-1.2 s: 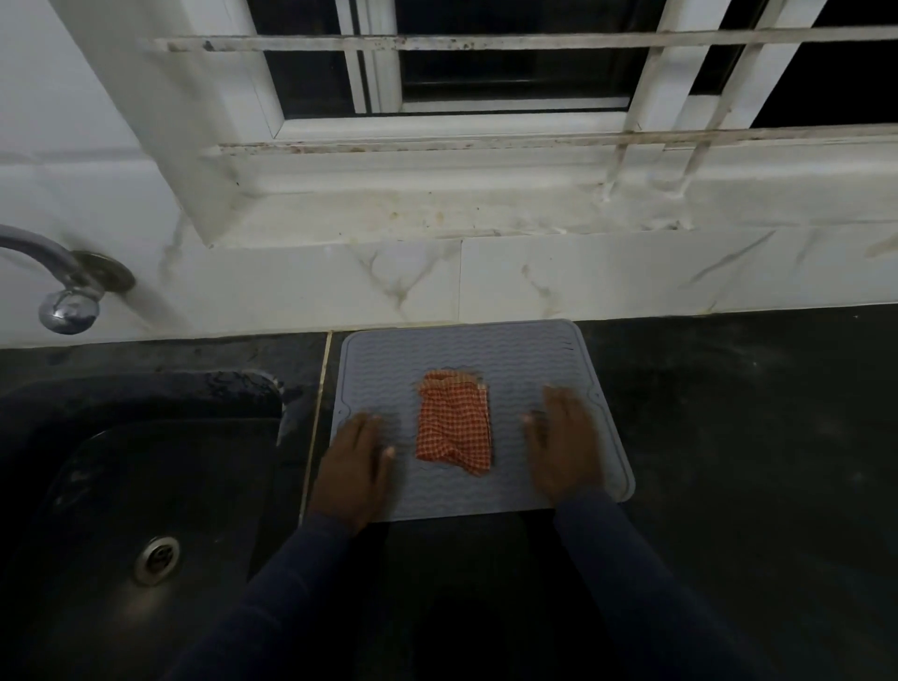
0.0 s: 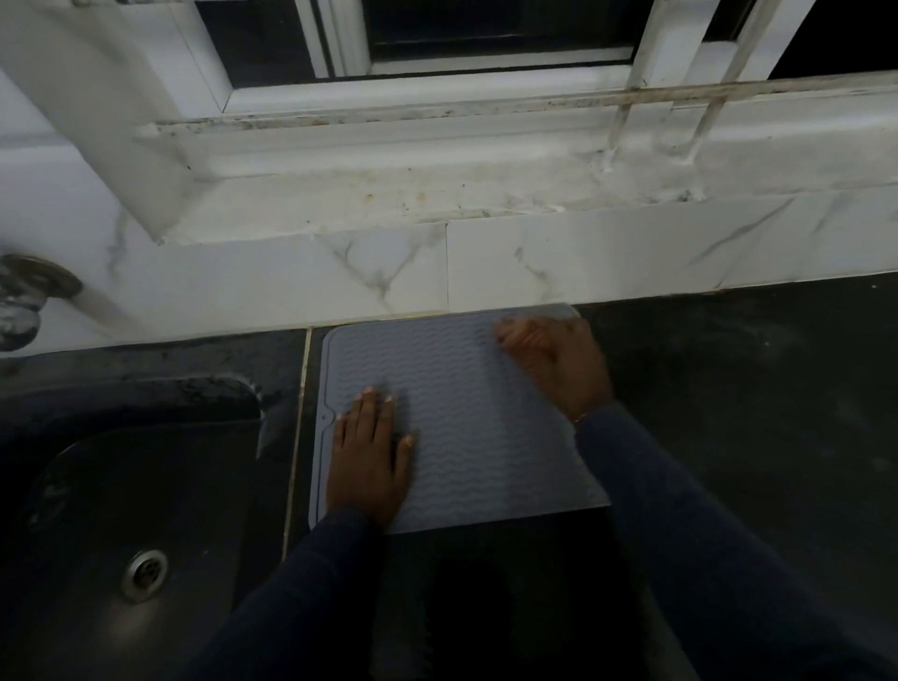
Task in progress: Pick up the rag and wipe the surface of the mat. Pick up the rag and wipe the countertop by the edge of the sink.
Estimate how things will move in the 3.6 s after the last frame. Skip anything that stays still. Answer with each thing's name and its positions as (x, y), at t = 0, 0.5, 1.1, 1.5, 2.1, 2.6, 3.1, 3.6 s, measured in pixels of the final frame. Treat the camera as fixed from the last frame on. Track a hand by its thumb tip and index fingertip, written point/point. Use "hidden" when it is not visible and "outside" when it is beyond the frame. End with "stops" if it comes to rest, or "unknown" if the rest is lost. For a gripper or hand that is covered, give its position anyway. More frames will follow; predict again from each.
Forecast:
red checkered rag: (525, 337) (398, 490) (349, 517) (117, 582) outside outside outside outside
left hand: (410, 435)/(391, 394) (392, 521)/(379, 492) (318, 535)/(333, 529) (54, 569)/(124, 551) outside outside outside outside
right hand: (516, 344)/(519, 337) (420, 491)/(415, 465) (349, 537)/(347, 511) (92, 596)/(93, 585) outside outside outside outside

